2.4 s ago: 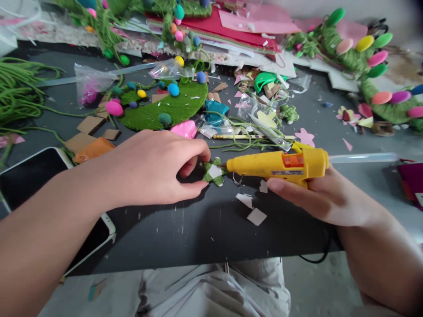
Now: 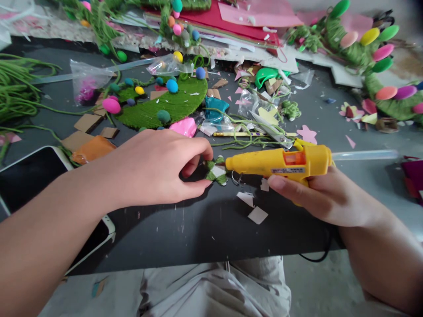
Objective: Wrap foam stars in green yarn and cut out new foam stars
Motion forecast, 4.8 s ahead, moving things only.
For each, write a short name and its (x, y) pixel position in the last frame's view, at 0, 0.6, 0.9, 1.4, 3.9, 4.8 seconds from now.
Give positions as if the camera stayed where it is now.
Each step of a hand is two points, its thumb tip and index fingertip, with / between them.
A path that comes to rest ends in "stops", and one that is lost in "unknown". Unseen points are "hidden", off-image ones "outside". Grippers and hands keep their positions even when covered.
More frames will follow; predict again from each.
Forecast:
yellow hot glue gun: (291, 163) (293, 162) (291, 162) (291, 163) (400, 130) (400, 130)
left hand: (205, 179)/(200, 166) (201, 177)/(195, 163) (200, 178)/(195, 163) (200, 177)/(192, 162) (115, 105)/(113, 112) (202, 138)/(217, 96)
right hand: (265, 185)/(280, 196) (267, 181)/(280, 193) (267, 181)/(269, 190) (266, 185)/(258, 184) (286, 146)/(292, 148) (262, 108)/(254, 114)

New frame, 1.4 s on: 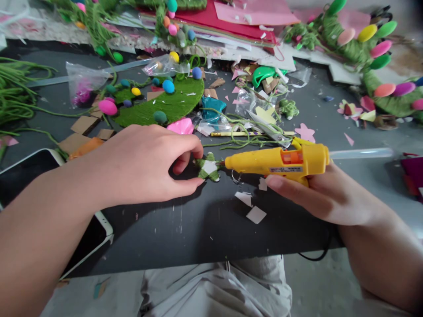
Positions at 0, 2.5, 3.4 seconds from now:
yellow hot glue gun: (289, 162) (398, 126) (398, 126)
white foam star wrapped in green yarn: (210, 167) (219, 174) (219, 174)
left hand: (198, 177)/(189, 163) (111, 106)/(109, 114) (198, 138)/(213, 96)
right hand: (263, 184)/(256, 184) (283, 145)/(289, 146) (257, 108)/(250, 113)

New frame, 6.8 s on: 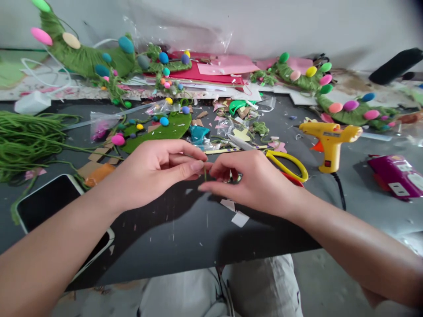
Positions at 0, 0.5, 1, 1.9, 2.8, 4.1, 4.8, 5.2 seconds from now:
white foam star wrapped in green yarn: (233, 175) (233, 175) (233, 175) (233, 175) (230, 172) (216, 162) stops
left hand: (206, 165)/(207, 162) (203, 172)/(213, 163) (202, 182)/(214, 163) (216, 176)/(218, 168) (219, 174)/(218, 173) (213, 165)/(209, 159) (210, 164)/(211, 165) (210, 168)/(211, 162)
right hand: (203, 189)/(216, 185) (217, 177)/(197, 159) (232, 141)/(217, 153) (246, 153)/(247, 153) (233, 160)/(234, 164) (225, 156)/(226, 158) (221, 162)/(225, 163) (219, 165)/(224, 161)

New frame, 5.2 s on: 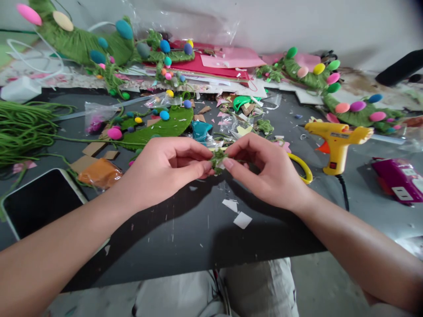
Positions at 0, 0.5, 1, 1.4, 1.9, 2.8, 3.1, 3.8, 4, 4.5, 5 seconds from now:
left hand: (213, 167)/(214, 160) (215, 165)/(217, 164) (217, 166)/(219, 168) (215, 167)/(219, 168) (214, 165)/(214, 166) (216, 164)/(217, 146) (217, 165)/(212, 148) (218, 161)/(215, 155) (218, 163)/(212, 156) (220, 171)/(212, 160) (225, 172)/(218, 164)
right hand: (223, 164)/(229, 159) (219, 162)/(230, 163) (215, 165)/(233, 166) (214, 167)/(234, 163) (222, 154)/(233, 158) (222, 149)/(228, 149) (218, 152)/(227, 152) (218, 152)/(223, 155) (221, 148)/(226, 154) (217, 153)/(222, 152) (217, 156)/(219, 155)

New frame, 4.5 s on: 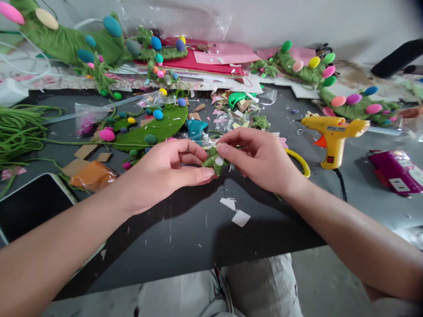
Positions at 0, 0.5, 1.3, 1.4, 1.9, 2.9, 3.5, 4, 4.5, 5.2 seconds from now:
left hand: (216, 170)/(208, 159) (221, 171)/(214, 163) (224, 165)/(211, 160) (223, 165)/(208, 160) (219, 161)/(215, 157) (224, 167)/(216, 157) (222, 171)/(221, 159) (218, 165)/(222, 161) (217, 158)/(214, 155) (216, 162)/(215, 154)
right hand: (211, 151)/(218, 150) (211, 154)/(214, 153) (211, 149)/(215, 153) (213, 148)/(215, 149) (208, 151)/(211, 147) (209, 150)/(209, 150) (211, 153)/(210, 150) (212, 155)/(208, 152) (213, 147)/(213, 146) (213, 146)/(209, 151)

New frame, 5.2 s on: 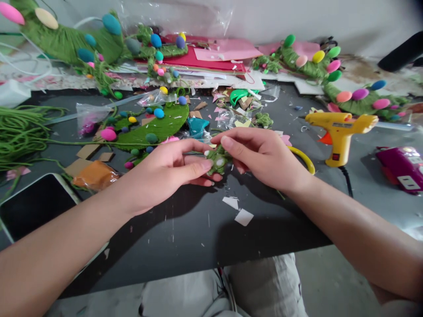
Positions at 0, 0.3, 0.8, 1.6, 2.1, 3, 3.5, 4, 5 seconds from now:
left hand: (219, 161)/(217, 153) (219, 166)/(220, 151) (216, 160)/(214, 147) (218, 165)/(214, 150) (220, 169)/(216, 154) (219, 166)/(212, 150) (216, 165)/(216, 147) (220, 162)/(222, 149) (217, 160)/(210, 152)
right hand: (215, 144)/(211, 149) (214, 152)/(211, 147) (215, 148)/(212, 142) (216, 151)/(213, 141) (209, 155)/(212, 146) (212, 152)/(211, 140) (212, 156)/(208, 157) (212, 158)/(206, 152) (216, 145)/(215, 141)

